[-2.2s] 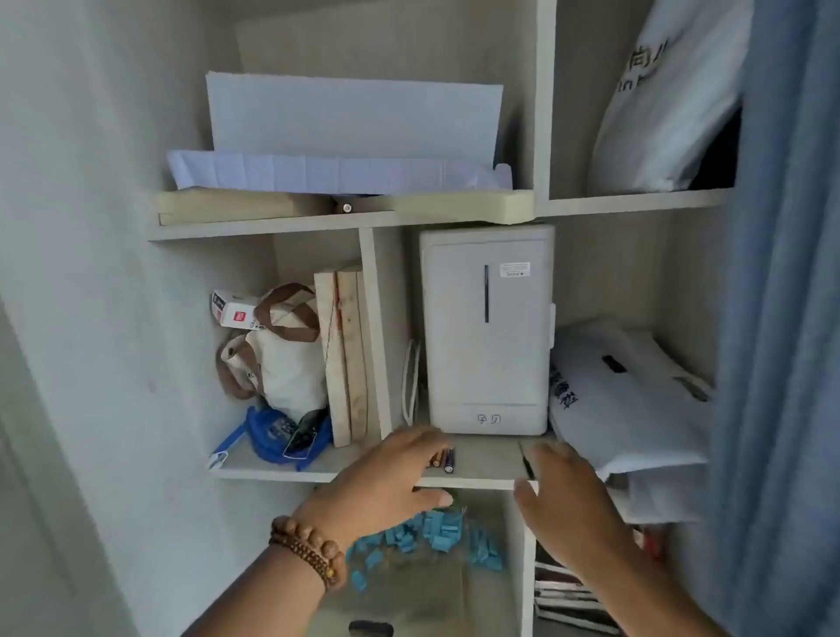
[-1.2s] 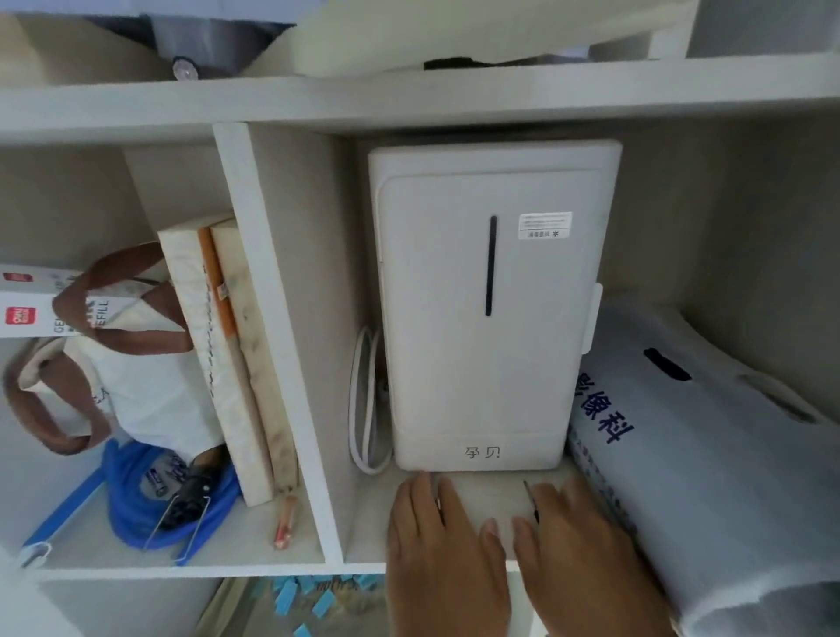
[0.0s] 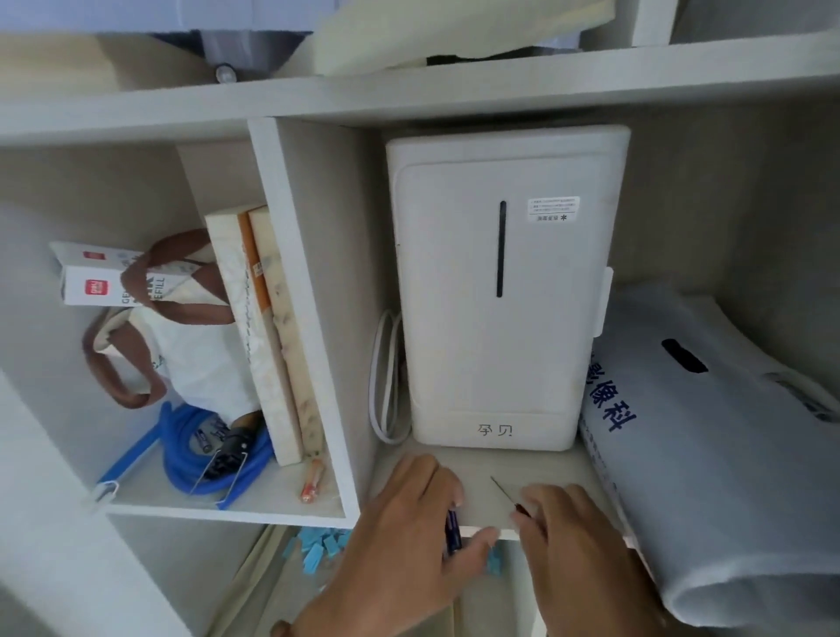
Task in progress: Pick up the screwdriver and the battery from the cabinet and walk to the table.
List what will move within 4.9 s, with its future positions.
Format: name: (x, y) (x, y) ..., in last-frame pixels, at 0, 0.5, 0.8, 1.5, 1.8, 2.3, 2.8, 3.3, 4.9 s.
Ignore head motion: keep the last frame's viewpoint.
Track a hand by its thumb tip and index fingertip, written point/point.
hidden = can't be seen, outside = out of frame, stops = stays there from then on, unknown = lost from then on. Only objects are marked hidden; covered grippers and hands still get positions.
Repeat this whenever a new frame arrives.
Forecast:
small black-handled screwdriver: (518, 507) outside outside outside outside outside outside outside outside
bunch of orange and blue batteries: (451, 529) outside outside hidden outside outside outside outside outside
left hand: (491, 532)/(456, 512) outside outside unknown
right hand: (498, 518)/(508, 497) outside outside outside outside outside outside outside outside

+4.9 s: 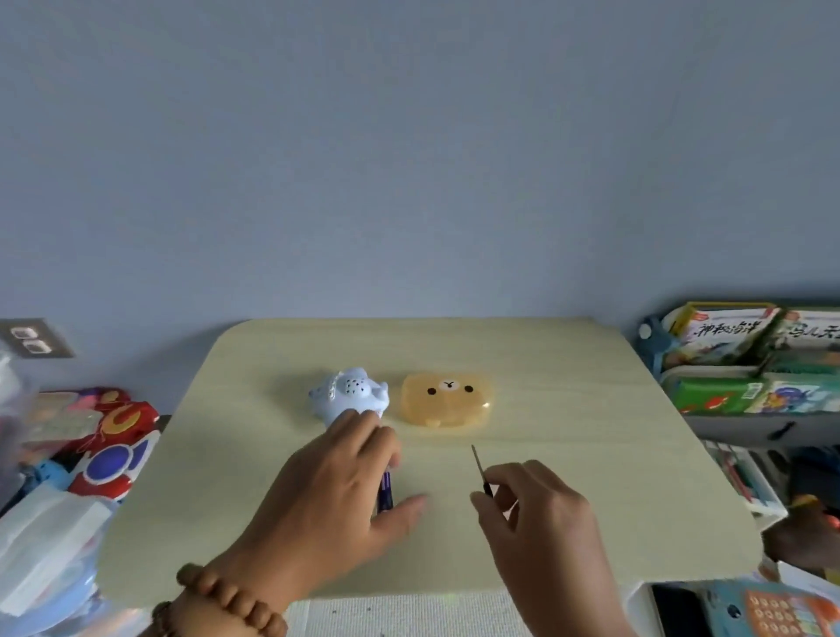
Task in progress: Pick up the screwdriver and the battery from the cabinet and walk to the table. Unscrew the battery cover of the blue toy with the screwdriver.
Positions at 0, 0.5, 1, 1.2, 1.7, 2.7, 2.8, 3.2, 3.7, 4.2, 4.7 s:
small black-handled screwdriver: (487, 487) (478, 508) (483, 496) (480, 495) (480, 499) hidden hidden hidden (477, 521) (496, 490) (499, 488)
bunch of orange and blue batteries: (385, 491) (375, 499) (368, 504) (365, 511) (358, 520) (344, 522) (344, 522) (344, 522) hidden hidden hidden
light blue airplane toy: (349, 397) (349, 397) (349, 397) (349, 397) (349, 397) (357, 398) (362, 405) (410, 484) (422, 487) (420, 504) (427, 506)
light blue battery cover: hidden hidden hidden hidden hidden hidden hidden (405, 481) (417, 479) (417, 495) (421, 498)
right hand: (468, 511)/(474, 500) (481, 490)/(462, 482) (475, 495)/(474, 483) (475, 497)/(473, 482) (474, 511)/(477, 503) (466, 505)/(477, 488) (467, 503)/(484, 469) (438, 498)/(437, 465) (486, 455)/(480, 487) (503, 509)/(509, 517) (503, 473)/(502, 484)

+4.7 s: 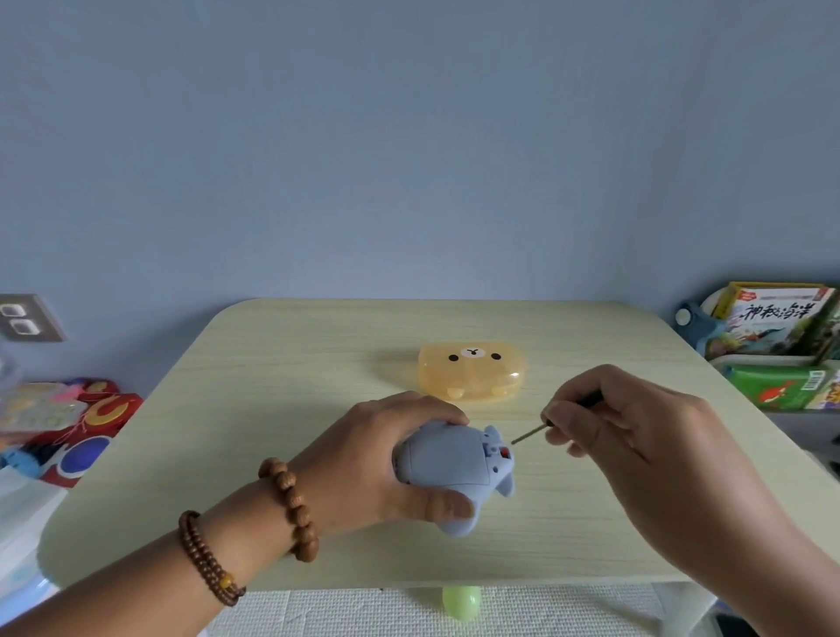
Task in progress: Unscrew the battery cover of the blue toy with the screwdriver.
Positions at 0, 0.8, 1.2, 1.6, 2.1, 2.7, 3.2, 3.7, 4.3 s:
small black-handled screwdriver: (554, 420) (522, 412) (526, 420) (515, 438) (516, 442) (535, 427) (534, 427) (533, 427) (531, 445)
left hand: (473, 510)/(469, 424) (480, 516)/(472, 428) (481, 515)/(475, 426) (480, 516)/(478, 428) (482, 518)/(481, 430) stops
right hand: (554, 412)/(553, 426) (497, 417)/(504, 403) (491, 409)/(513, 404) (481, 411)/(529, 417) (481, 416)/(537, 417) (497, 440)/(522, 415) (511, 434)/(522, 419) (513, 432)/(525, 423) (501, 447)/(512, 430)

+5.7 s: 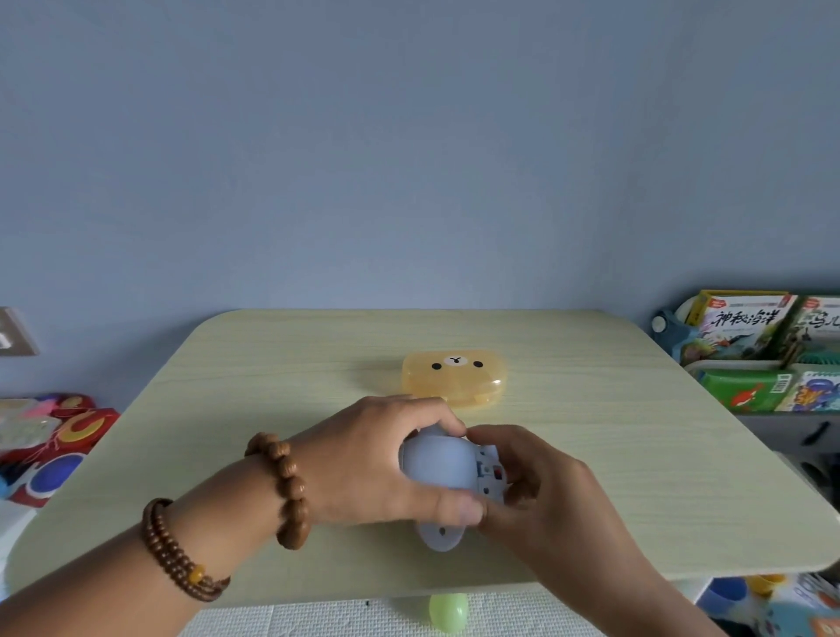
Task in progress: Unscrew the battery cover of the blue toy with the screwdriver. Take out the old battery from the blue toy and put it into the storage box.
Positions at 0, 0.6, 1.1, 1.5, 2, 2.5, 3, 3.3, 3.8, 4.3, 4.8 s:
light blue airplane toy: (450, 478) (492, 457) (465, 497) (440, 535) (484, 467) (472, 480) (461, 484) (462, 483) (455, 486) (436, 473) (428, 478)
light blue battery cover: (442, 464) hidden hidden hidden hidden (475, 467) (459, 466) (463, 460) (435, 453) (255, 421) (204, 484)
left hand: (484, 512)/(472, 436) (498, 451)/(468, 421) (492, 447)/(457, 407) (490, 438)/(457, 415) (493, 444)/(462, 419) (497, 466)/(460, 430) (480, 459)/(444, 432) (493, 449)/(455, 431) (464, 441)/(443, 429) (305, 453)/(323, 405) (220, 541)/(282, 431)
right hand: (447, 507)/(461, 450) (460, 517)/(453, 462) (459, 503)/(455, 488) (450, 505)/(463, 508) (468, 509)/(448, 459) (464, 507)/(452, 451) (442, 517)/(445, 454) (453, 512)/(446, 455) (439, 509)/(446, 453) (437, 523)/(445, 438) (446, 526)/(446, 442)

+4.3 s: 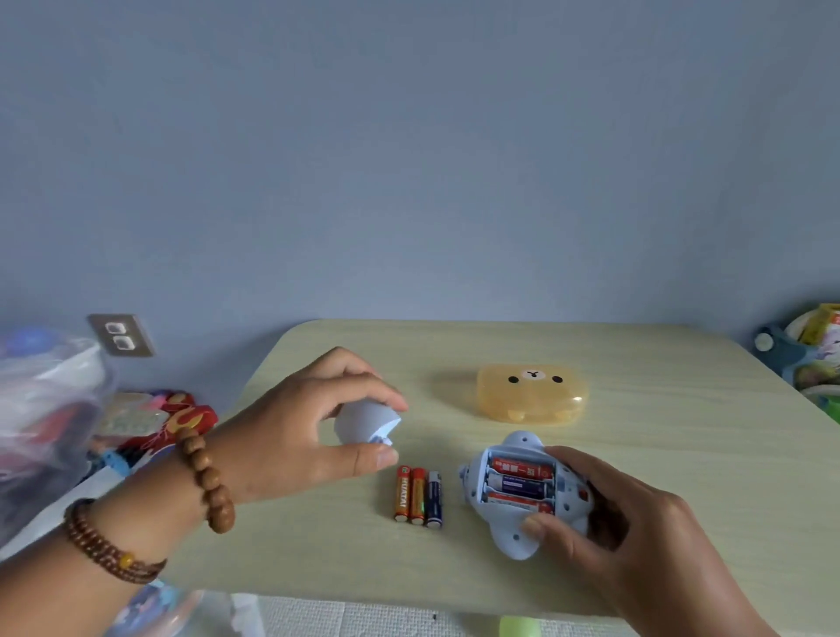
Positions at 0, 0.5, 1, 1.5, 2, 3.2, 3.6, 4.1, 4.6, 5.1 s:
light blue battery cover: (366, 423) (314, 479) (341, 483) stops
yellow bear-face storage box: (532, 393) (532, 393) (532, 393) (532, 393) (532, 393) (503, 369) (505, 364) (505, 349) (520, 379) (517, 413)
left hand: (395, 458)/(409, 412) (314, 535)/(370, 435) (318, 546)/(375, 442) (447, 520)/(463, 409) (516, 530)/(522, 423) (507, 424)/(476, 317) (504, 409)/(483, 325) (494, 384)/(450, 314) (472, 413)/(481, 410) (476, 449)/(482, 440)
right hand: (529, 540)/(530, 453) (546, 544)/(533, 458) (523, 538)/(530, 457) (529, 532)/(536, 458) (525, 529)/(535, 435) (499, 400)/(489, 326) (509, 388)/(488, 326) (519, 266)/(518, 283) (517, 308)/(507, 322) (499, 357)/(496, 363)

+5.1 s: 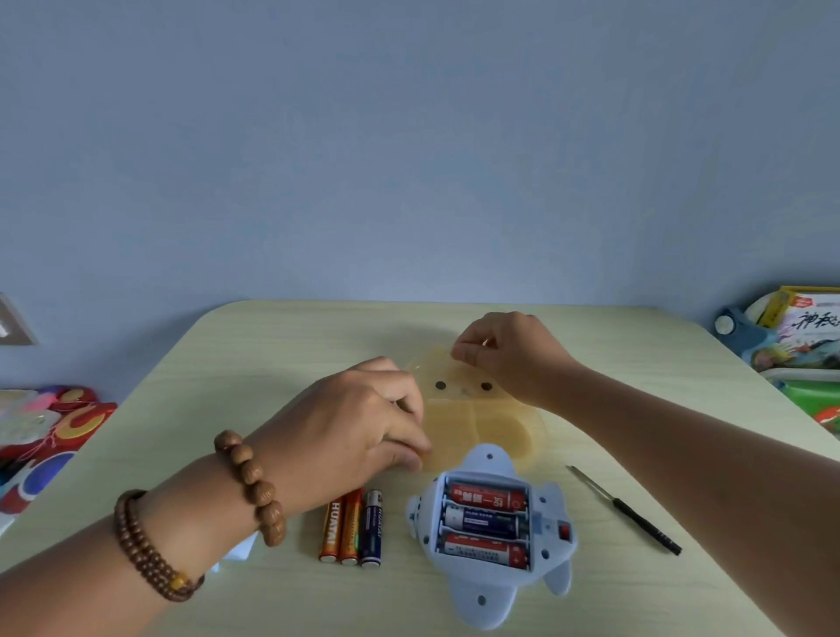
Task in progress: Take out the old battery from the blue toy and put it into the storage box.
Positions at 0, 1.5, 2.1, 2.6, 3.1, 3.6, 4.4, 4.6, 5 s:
orange Huatai battery: (332, 528) (325, 524) (357, 453) (329, 512) (329, 528) hidden hidden hidden hidden
light blue airplane toy: (490, 531) (491, 529) (492, 528) (492, 526) (497, 526) (513, 540) (511, 535) stops
left hand: (426, 461)/(434, 450) (340, 563)/(368, 457) (365, 470)/(388, 442) (338, 554)/(367, 470) (391, 484)/(388, 439) (542, 481)/(516, 448) (532, 485)/(519, 432) (545, 491)/(529, 443) (506, 495)/(523, 454)
right hand: (456, 345)/(453, 351) outside/(470, 469) outside/(473, 469) outside/(476, 470) outside/(495, 466) (516, 632)/(485, 471) outside/(487, 470) (510, 635)/(491, 469) (511, 629)/(491, 470)

